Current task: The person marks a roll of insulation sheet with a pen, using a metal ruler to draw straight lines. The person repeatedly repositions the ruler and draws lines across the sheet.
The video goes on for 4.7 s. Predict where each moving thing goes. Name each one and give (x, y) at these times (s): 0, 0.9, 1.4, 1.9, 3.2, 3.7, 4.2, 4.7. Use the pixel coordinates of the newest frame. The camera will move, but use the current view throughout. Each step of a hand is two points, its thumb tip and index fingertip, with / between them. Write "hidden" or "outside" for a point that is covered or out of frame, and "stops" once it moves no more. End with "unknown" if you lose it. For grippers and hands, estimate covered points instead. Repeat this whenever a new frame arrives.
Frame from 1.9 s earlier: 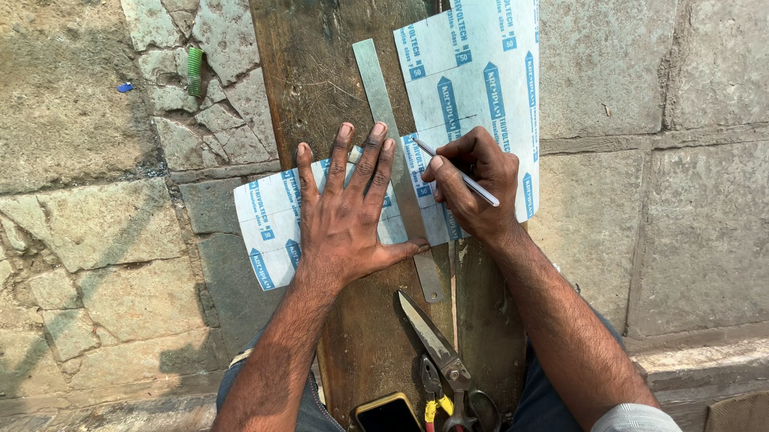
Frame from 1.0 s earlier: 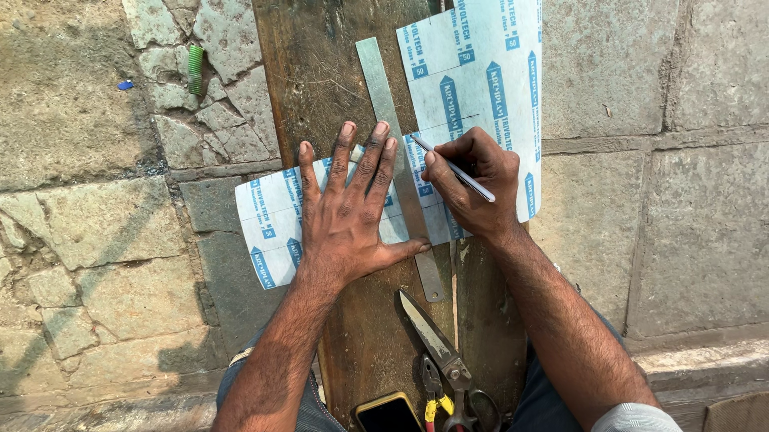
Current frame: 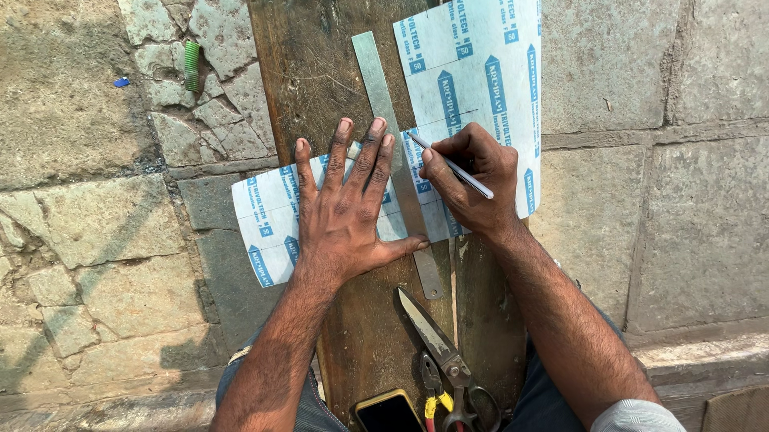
slim pale pen: (451, 166) (461, 156) (461, 186) (485, 156) (471, 163) (472, 161) (472, 160) (461, 164)
right hand: (428, 152)/(438, 155) (434, 156)/(445, 166) (434, 175)/(447, 188) (465, 139)/(473, 139) (453, 147)/(462, 144) (452, 148)/(464, 144) (454, 147)/(464, 144) (443, 152)/(451, 148)

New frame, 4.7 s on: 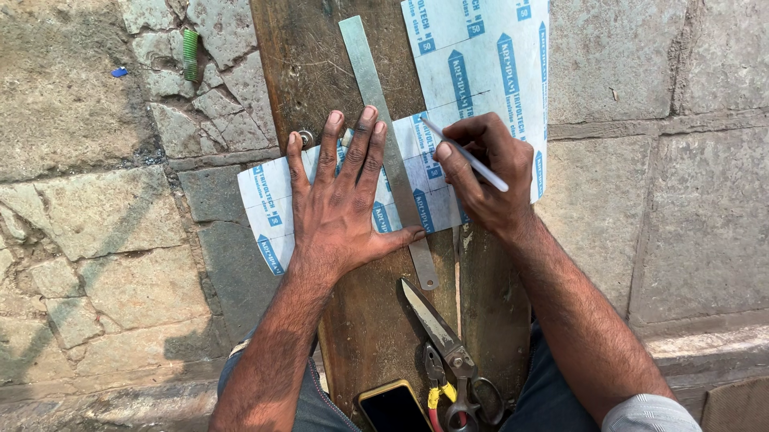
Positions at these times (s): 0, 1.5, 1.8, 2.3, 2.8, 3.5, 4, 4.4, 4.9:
slim pale pen: (464, 154) (484, 194) (496, 144) (487, 149) (486, 150) (480, 151) (487, 140) stops
white insulation sheet with blue print: (447, 119) (448, 121) (457, 115) (455, 116) (455, 116) (455, 115) (457, 109) stops
right hand: (445, 141)/(454, 136) (452, 166)/(449, 170) (489, 124)/(481, 123) (480, 129)/(476, 125) (478, 132)/(473, 125) (472, 135)/(465, 130) (470, 124)/(461, 117) stops

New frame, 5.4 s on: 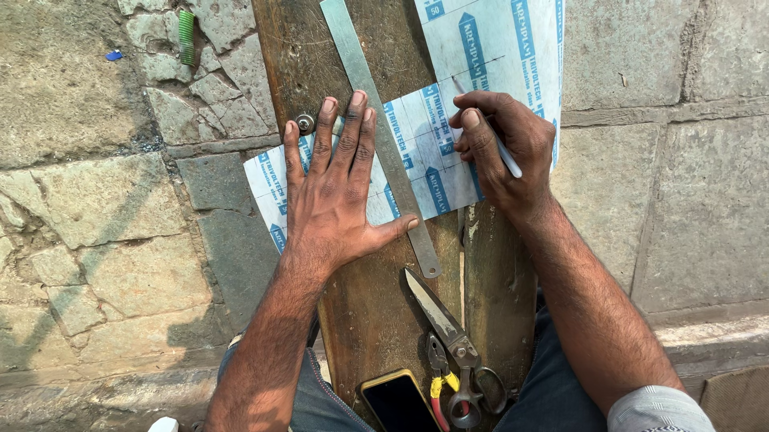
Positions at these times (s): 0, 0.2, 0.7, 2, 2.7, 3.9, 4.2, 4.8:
slim pale pen: (489, 128) (480, 137) (433, 143) (434, 138) (437, 145) (484, 111) stops
left hand: (418, 229)/(369, 114) (415, 229)/(367, 114) (412, 228)/(369, 113) (414, 227)/(369, 114) (413, 228)/(368, 114) (406, 217)/(362, 111) (427, 227)/(367, 111) (430, 226)/(368, 111)
right hand: (471, 112)/(462, 103) (463, 116)/(459, 108) (414, 135)/(409, 121) (417, 132)/(412, 126) (420, 140)/(415, 139) (441, 121)/(459, 91) (441, 120)/(455, 91) (441, 120)/(452, 94)

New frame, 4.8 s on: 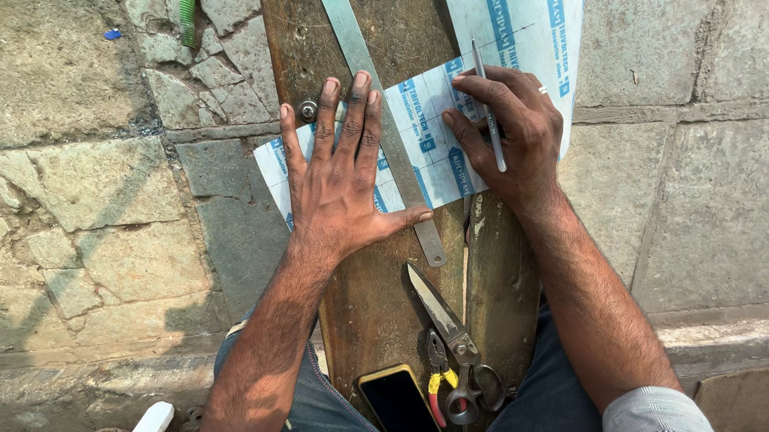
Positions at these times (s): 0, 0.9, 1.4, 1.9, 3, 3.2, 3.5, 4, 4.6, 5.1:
slim pale pen: (488, 104) (486, 107) (485, 106) (486, 108) (492, 110) (473, 132) (440, 127) (467, 167) (450, 121) (477, 109)
white insulation sheet with blue print: (472, 72) (470, 73) (470, 73) (471, 73) (473, 72) (475, 72) (476, 73) (476, 78) (481, 73) (494, 77)
right hand: (447, 112)/(460, 86) (448, 112)/(458, 88) (447, 113)/(457, 89) (448, 113)/(458, 89) (464, 104)/(460, 91) (456, 113)/(448, 99) (420, 120)/(415, 107) (439, 151)/(435, 158) (424, 134)/(426, 100) (434, 136)/(451, 94)

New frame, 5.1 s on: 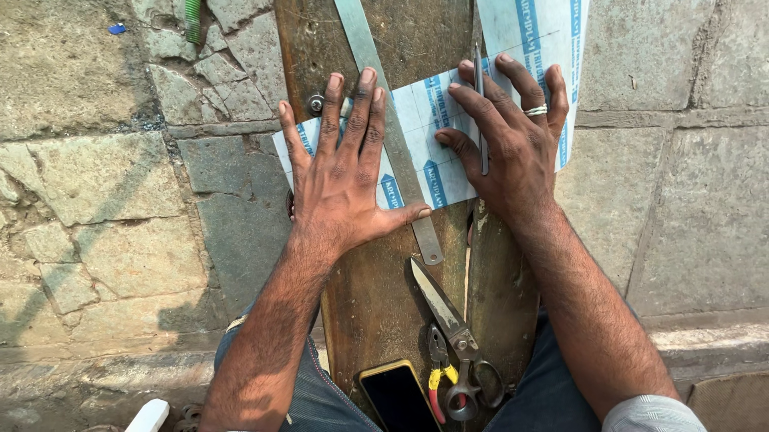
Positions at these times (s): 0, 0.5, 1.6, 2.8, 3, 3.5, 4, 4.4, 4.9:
slim pale pen: (481, 107) (481, 108) (481, 109) (482, 109) (483, 109) (486, 130) (442, 131) (466, 178) (460, 125)
right hand: (437, 133)/(455, 92) (436, 132)/(455, 93) (436, 135)/(455, 94) (438, 134)/(456, 95) (438, 135)/(456, 95) (455, 128)/(459, 95) (428, 117)/(420, 108) (449, 161)/(439, 168) (425, 153)/(437, 102)

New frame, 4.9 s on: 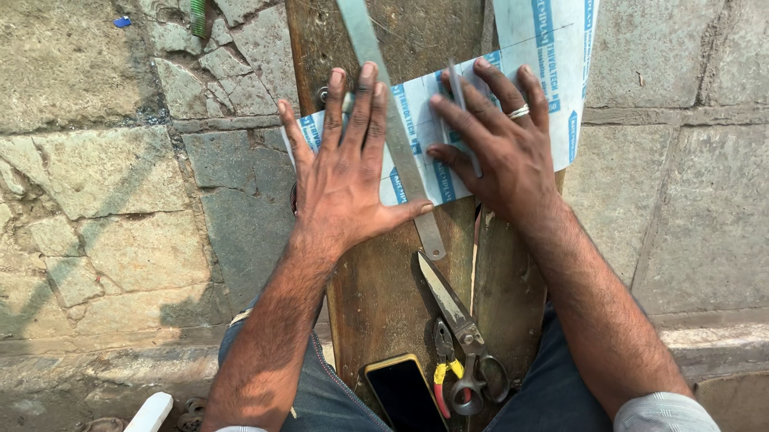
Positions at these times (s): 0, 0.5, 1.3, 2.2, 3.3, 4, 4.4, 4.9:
slim pale pen: (465, 118) (494, 102) (492, 97) (492, 99) (477, 126) (452, 117) (477, 164) (466, 122)
white insulation sheet with blue print: (507, 74) (527, 70) stops
left hand: (426, 219)/(374, 91) (429, 213)/(382, 87) (435, 211)/(387, 88) (438, 212)/(389, 88) (432, 215)/(386, 86) (427, 210)/(390, 85) (435, 212)/(387, 85) (434, 214)/(384, 90)
right hand: (430, 145)/(442, 95) (443, 132)/(470, 88) (446, 130)/(468, 84) (443, 130)/(468, 85) (469, 115)/(459, 91) (437, 106)/(430, 93) (453, 152)/(449, 161) (437, 131)/(438, 102)

